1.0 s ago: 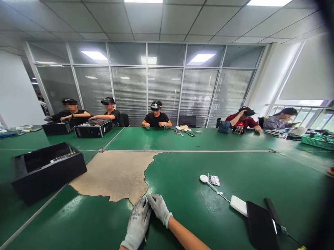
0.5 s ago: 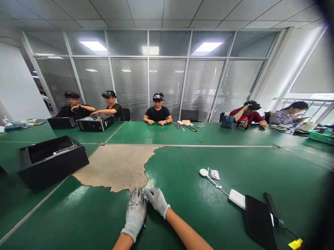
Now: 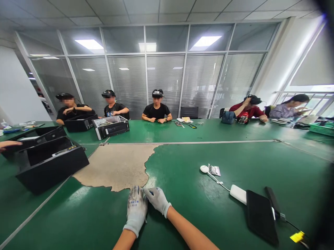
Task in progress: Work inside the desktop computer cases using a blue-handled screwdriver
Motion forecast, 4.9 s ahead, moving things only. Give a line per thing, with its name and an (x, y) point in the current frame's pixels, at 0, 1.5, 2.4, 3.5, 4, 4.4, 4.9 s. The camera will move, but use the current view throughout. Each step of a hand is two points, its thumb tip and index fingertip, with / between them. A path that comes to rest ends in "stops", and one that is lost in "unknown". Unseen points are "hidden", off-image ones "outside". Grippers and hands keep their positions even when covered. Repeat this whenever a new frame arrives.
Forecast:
left hand: (142, 196)/(140, 188) (143, 193)/(141, 186) (141, 191)/(140, 187) (142, 204)/(144, 198) stops
right hand: (145, 189)/(149, 199) (145, 189)/(148, 198) (145, 188)/(149, 197) (144, 188)/(146, 196) (144, 186)/(148, 184) (142, 191)/(146, 183) (141, 194)/(144, 189)

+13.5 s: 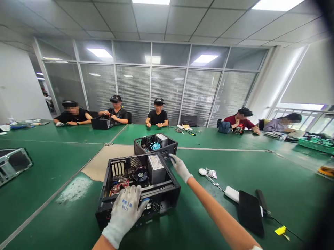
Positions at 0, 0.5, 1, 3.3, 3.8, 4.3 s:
black computer case with red motherboard: (138, 187) (103, 172) (71, 157) stops
black computer case with blue fan: (156, 147) (156, 147) (154, 150) (151, 179) (149, 178) (148, 180)
left hand: (143, 196)/(139, 185) (102, 208)/(104, 188) unknown

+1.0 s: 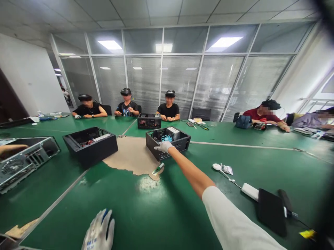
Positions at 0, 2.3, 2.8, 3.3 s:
black computer case with blue fan: (168, 142) (167, 169) (164, 168) (164, 171)

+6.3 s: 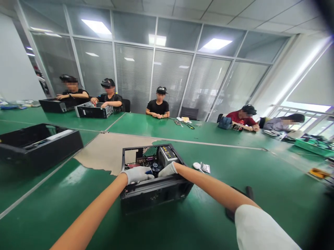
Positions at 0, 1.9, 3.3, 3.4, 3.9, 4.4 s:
black computer case with mesh panel: (154, 177) (46, 143) stops
left hand: (153, 179)/(150, 179) (137, 189)/(140, 181) unknown

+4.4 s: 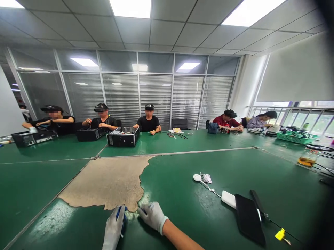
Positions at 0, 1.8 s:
left hand: (118, 219)/(124, 208) (128, 220)/(135, 210)
right hand: (139, 208)/(143, 213) (137, 219)/(141, 222)

